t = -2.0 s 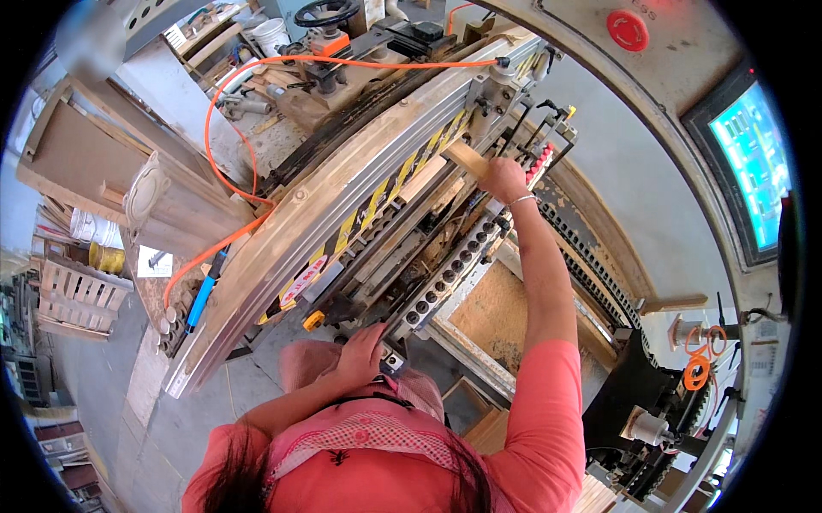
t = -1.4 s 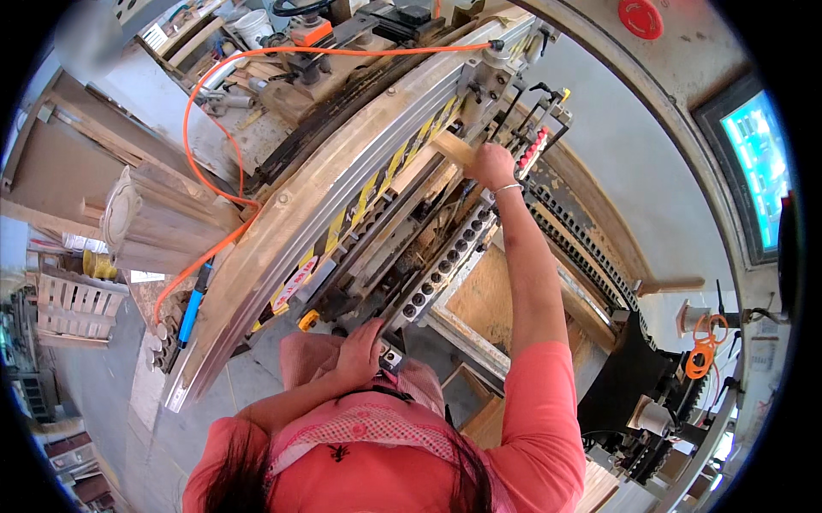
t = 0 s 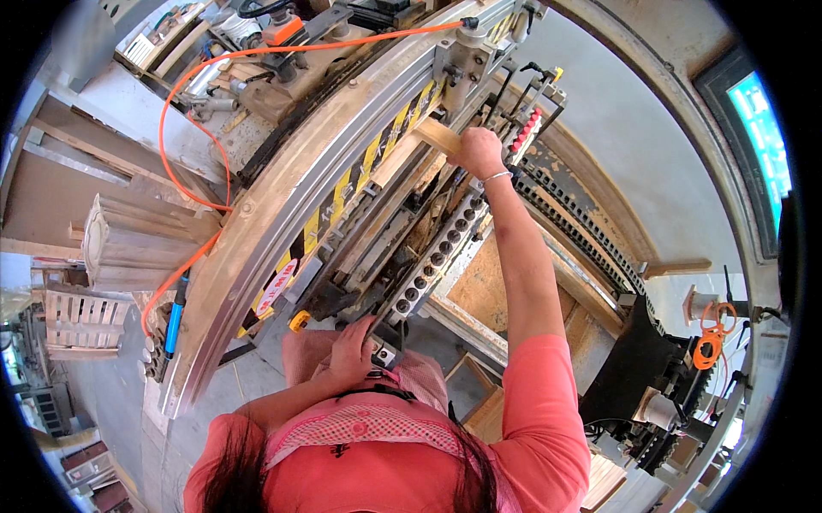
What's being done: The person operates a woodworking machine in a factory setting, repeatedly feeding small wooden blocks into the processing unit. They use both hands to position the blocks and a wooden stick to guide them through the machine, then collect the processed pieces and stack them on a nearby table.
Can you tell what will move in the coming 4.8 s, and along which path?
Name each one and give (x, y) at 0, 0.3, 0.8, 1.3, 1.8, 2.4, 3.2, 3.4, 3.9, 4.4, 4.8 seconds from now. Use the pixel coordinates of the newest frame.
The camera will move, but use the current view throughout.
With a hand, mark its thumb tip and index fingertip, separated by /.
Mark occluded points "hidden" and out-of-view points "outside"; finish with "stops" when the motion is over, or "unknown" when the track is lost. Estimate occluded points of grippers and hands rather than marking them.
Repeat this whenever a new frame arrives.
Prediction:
small wooden block: (443, 139) (442, 138) (444, 138) (454, 149) (454, 149) (454, 149) (454, 149) (454, 149) (442, 141) (427, 262) (397, 311)
small wooden block: hidden hidden hidden hidden outside (488, 510) (499, 220) (465, 152) (447, 133) (434, 243) (427, 258)
left hand: (370, 342)/(371, 318) (369, 341)/(371, 318) (364, 337)/(367, 314) (371, 320)/(375, 294) (375, 312)/(380, 286) (376, 314)/(381, 288) (371, 334)/(374, 308) (369, 340)/(372, 313) (369, 341)/(372, 314) (404, 298)/(403, 264) (404, 310)/(402, 287)
right hand: (450, 158)/(469, 149) (451, 157)/(468, 149) (450, 153)/(462, 141) (447, 394)/(461, 392) outside outside (510, 254)/(521, 234) (486, 181)/(493, 168) (464, 159)/(471, 146) (461, 279)/(470, 258) (459, 295)/(467, 274)

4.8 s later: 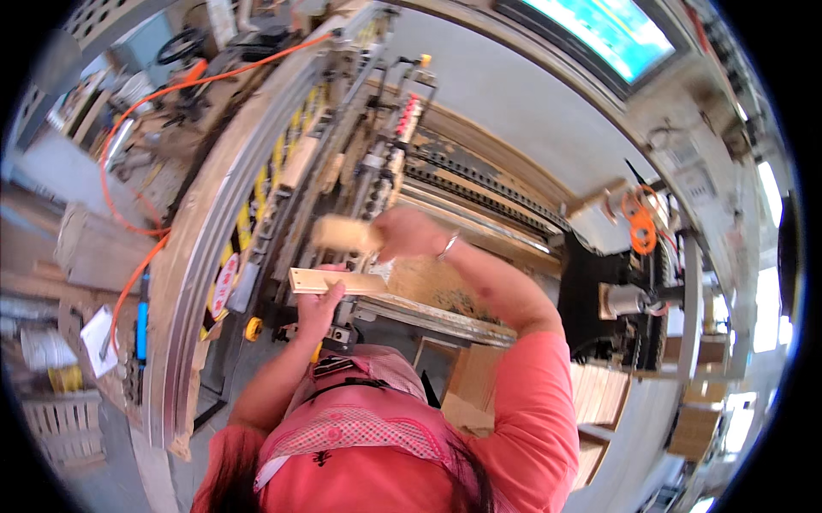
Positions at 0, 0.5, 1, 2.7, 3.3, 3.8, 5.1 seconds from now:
small wooden block: (337, 282) (323, 316) (326, 319) (325, 318) (325, 318) (325, 318) (280, 376)
small wooden block: (349, 235) (346, 135) (340, 138) (347, 132) stops
left hand: (343, 285)/(335, 268) (327, 312)/(325, 308) (331, 318)/(327, 312) (331, 320)/(327, 313) (330, 320)/(326, 313) (330, 320)/(326, 311) (273, 374)/(271, 364)
right hand: (386, 257)/(388, 238) (363, 157)/(373, 142) (351, 156)/(363, 142) (358, 147)/(371, 137) (353, 146)/(365, 137) (352, 146)/(363, 134) (357, 139)/(362, 125)

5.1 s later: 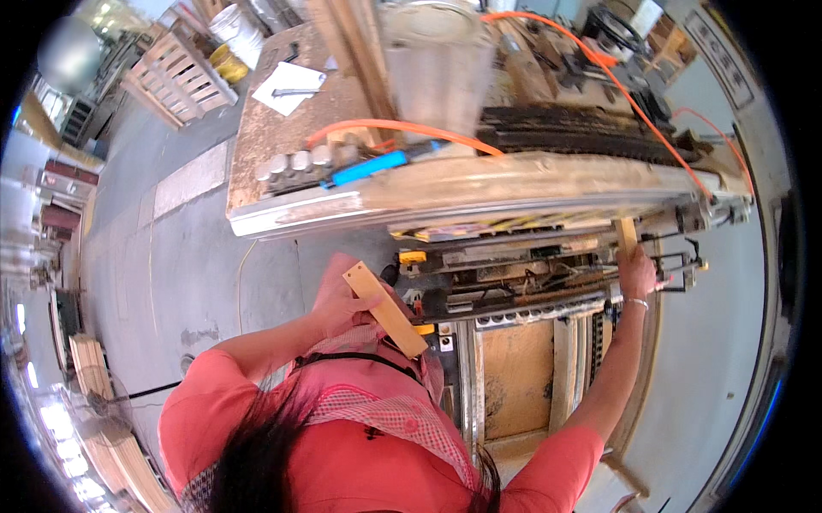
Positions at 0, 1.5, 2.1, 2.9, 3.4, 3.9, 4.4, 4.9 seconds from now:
small wooden block: (384, 308) (349, 178) hidden hidden hidden hidden hidden hidden
small wooden block: (627, 239) hidden (631, 256) (620, 238) stops
left hand: (379, 296)/(386, 286) (340, 159)/(351, 162) (331, 246)/(335, 239) (447, 325)/(459, 304) (444, 326)/(458, 304) stops
right hand: (621, 252)/(634, 248) (523, 424)/(536, 423) (617, 300)/(632, 297) (614, 263)/(623, 264) stops

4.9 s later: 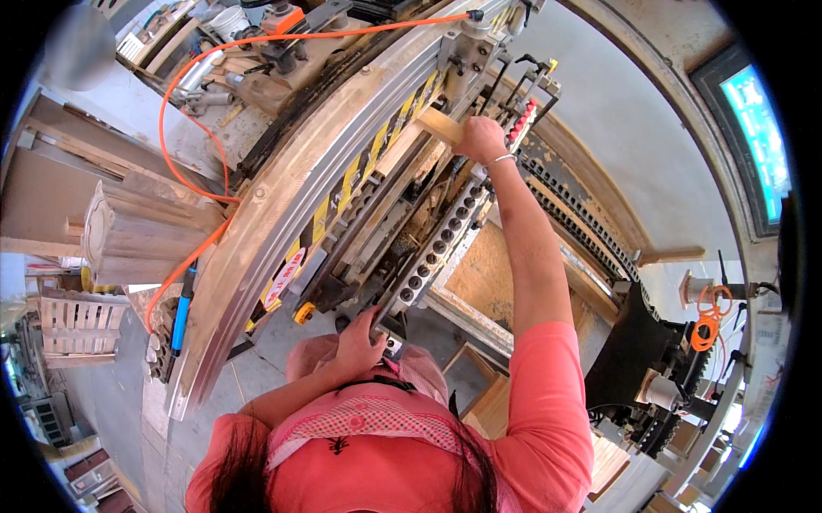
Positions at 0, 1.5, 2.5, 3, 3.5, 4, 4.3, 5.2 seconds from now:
small wooden block: hidden hidden (506, 504) (510, 502) (545, 466) (492, 173) (457, 125) (454, 124)
left hand: (383, 336)/(378, 307) (372, 322)/(369, 301) (383, 297)/(385, 277) (383, 297)/(385, 276) (383, 305)/(386, 282) (378, 323)/(381, 297) (376, 328)/(378, 302) (378, 330)/(380, 305)
right hand: (458, 150)/(470, 138) (442, 142)/(456, 125) (488, 507)/(499, 512) (494, 511)/(502, 512) (526, 480)/(543, 481) (506, 204)/(515, 185) (480, 148)/(486, 137) (470, 150)/(479, 135)

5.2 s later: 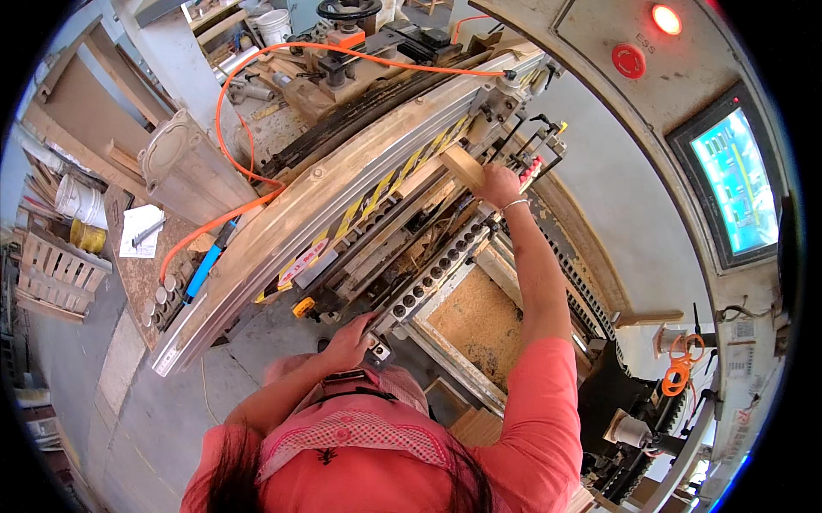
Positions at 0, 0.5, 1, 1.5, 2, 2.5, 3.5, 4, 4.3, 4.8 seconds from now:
small wooden block: (462, 172) (413, 284) (354, 330) (347, 332) stops
small wooden block: (467, 165) (432, 278) (478, 174) (458, 168) stops
left hand: (368, 339)/(373, 316) (423, 316)/(422, 285) (366, 323)/(366, 320) (370, 335)/(366, 332) (367, 335)/(365, 330) (367, 341)/(364, 332) (366, 344)/(363, 333) stops
right hand: (478, 191)/(488, 179) (449, 315)/(449, 290) (487, 202)/(498, 191) (462, 188)/(476, 179) (465, 187)/(482, 182) (468, 188)/(480, 181) (459, 184)/(476, 178) stops

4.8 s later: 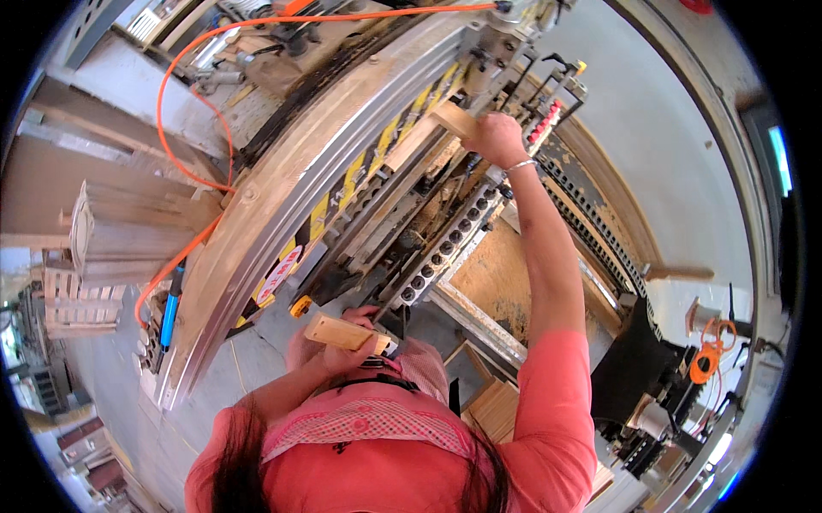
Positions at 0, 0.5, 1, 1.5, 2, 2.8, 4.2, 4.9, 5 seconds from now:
small wooden block: (345, 335) (351, 334) (316, 358) (220, 307) (231, 274) (222, 262) hidden hidden hidden
small wooden block: (459, 123) (461, 122) (466, 123) hidden hidden (480, 138) (468, 118) stops
left hand: (376, 340)/(371, 327) (385, 336)/(378, 325) (356, 350)/(350, 333) (234, 310)/(229, 302) (241, 280)/(240, 272) (262, 312)/(263, 305) (384, 326)/(381, 297) stops
right hand: (467, 143)/(484, 135) (470, 139)/(488, 130) (479, 134)/(494, 121) (495, 213)/(507, 197) (517, 324)/(528, 315) (506, 235)/(520, 225) (479, 142)/(493, 135) (472, 138)/(488, 130) (471, 138)/(488, 130)

